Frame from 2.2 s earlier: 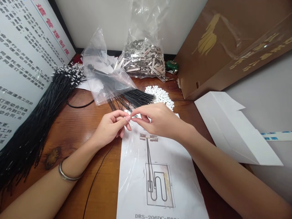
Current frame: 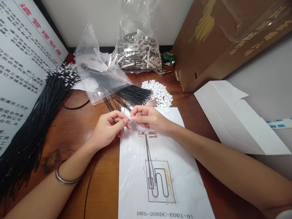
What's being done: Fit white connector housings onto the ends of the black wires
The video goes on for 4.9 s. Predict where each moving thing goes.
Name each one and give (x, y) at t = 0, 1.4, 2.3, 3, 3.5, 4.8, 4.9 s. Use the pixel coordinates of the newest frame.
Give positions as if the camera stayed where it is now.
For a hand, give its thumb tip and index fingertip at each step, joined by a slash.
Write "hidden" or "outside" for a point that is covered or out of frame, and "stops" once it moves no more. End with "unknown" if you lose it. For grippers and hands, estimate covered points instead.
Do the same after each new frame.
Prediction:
thin black wire: (94, 168) (88, 170) (93, 169) (97, 166) (96, 165) (99, 164) (99, 164)
left hand: (134, 120)/(128, 123) (133, 129)/(128, 129) (135, 124)/(128, 124) (134, 120)/(128, 120) (136, 121)/(128, 123) (135, 118)/(127, 120) (135, 118)/(127, 120)
right hand: (129, 118)/(133, 119) (129, 125)/(134, 126) (129, 120)/(134, 122) (129, 118)/(135, 119) (129, 120)/(135, 122) (128, 117)/(134, 119) (128, 117)/(134, 119)

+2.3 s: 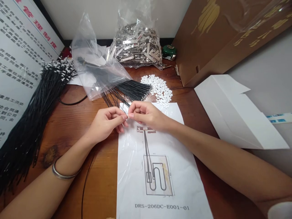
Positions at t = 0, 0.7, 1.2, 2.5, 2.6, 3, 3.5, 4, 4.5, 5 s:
thin black wire: (90, 164) (95, 162) (94, 161) (96, 159) (96, 159) (95, 160) (95, 160) (99, 160) (104, 160) (104, 160)
small white connector housing: (128, 117) (128, 115) (128, 117) (128, 114) (128, 114) (128, 117) (128, 116) (127, 112) stops
left hand: (133, 120)/(126, 120) (132, 116)/(126, 116) (134, 117)/(126, 119) (133, 113)/(125, 116) (133, 114)/(125, 116) (134, 118)/(126, 119) (133, 116)/(125, 118) (130, 112)/(124, 113) (132, 113)/(125, 116) (131, 113)/(125, 116)
right hand: (127, 116)/(132, 118) (126, 114)/(133, 115) (128, 115)/(133, 118) (126, 113)/(132, 115) (126, 113)/(132, 115) (127, 116)/(133, 118) (126, 114)/(132, 116) (125, 113)/(129, 115) (126, 112)/(125, 113) (127, 113)/(124, 114)

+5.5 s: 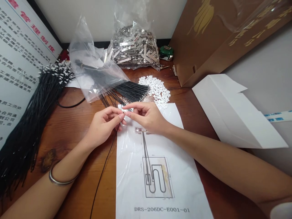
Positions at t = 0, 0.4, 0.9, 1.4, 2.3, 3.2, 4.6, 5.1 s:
thin black wire: (105, 163) (104, 163) (104, 163) (104, 163) (68, 143) hidden hidden hidden
left hand: (130, 116)/(124, 117) (130, 116)/(123, 117) (127, 115)/(122, 118) (127, 115)/(124, 116) (81, 87)/(94, 108) (114, 105)/(113, 105) (122, 116)/(119, 118) (124, 123)/(119, 122)
right hand: (124, 114)/(121, 114) (125, 114)/(119, 114) (125, 114)/(117, 114) (127, 111)/(121, 111) (141, 88)/(141, 88) (131, 100)/(130, 100) (127, 114)/(113, 110) (128, 110)/(117, 107)

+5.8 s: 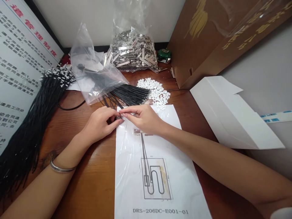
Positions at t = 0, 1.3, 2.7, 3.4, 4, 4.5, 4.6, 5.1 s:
thin black wire: (109, 102) (110, 95) (111, 96) (112, 97) (113, 99) (116, 102) (117, 104) (121, 115)
left hand: (122, 120)/(119, 119) (121, 118)/(121, 105) stops
right hand: (124, 114)/(117, 114) (123, 113)/(118, 114) (123, 116)/(116, 114) (125, 119)/(115, 116) (123, 118)/(117, 120) (125, 126)/(115, 123) (122, 124)/(114, 119) (125, 126)/(117, 125)

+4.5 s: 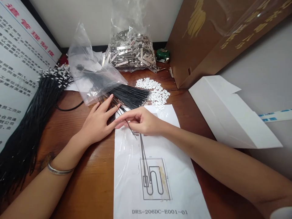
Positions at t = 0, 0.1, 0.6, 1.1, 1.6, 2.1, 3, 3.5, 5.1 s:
thin black wire: (115, 102) (115, 105) (119, 116) (126, 128) (137, 109) (142, 105) (148, 100) (154, 101) (162, 104)
left hand: (120, 119)/(119, 105) (120, 119)/(119, 105) (119, 119)/(119, 105) (119, 119)/(120, 105) (120, 119)/(120, 106) (120, 119)/(119, 105) (115, 112)/(111, 103) (115, 112)/(114, 106) (114, 114)/(116, 111)
right hand: (124, 126)/(113, 124) (120, 125)/(113, 120) (124, 126)/(116, 126) (123, 124)/(114, 122) (123, 106)/(122, 107) unknown

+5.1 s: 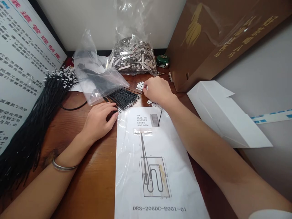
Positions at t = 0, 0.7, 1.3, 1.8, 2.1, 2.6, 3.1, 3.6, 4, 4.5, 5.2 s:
thin black wire: (162, 106) (155, 111) (146, 117) (121, 136) (91, 154) (97, 165) (99, 164) (106, 162) (106, 162) (110, 161) (112, 161)
small white connector housing: (144, 87) (132, 95) (117, 106) (120, 105) (121, 105) (124, 104) (120, 110) (125, 103) (120, 106) (117, 116) (120, 108)
left hand: (117, 113)/(118, 111) (116, 111)/(118, 106) (115, 110)/(116, 106) (109, 100)/(108, 101) (110, 102)/(109, 103) (124, 118)/(123, 119) (121, 111)/(119, 114) (122, 116)/(125, 119) (125, 122)/(126, 125) (119, 110)/(118, 111) (121, 112)/(118, 113)

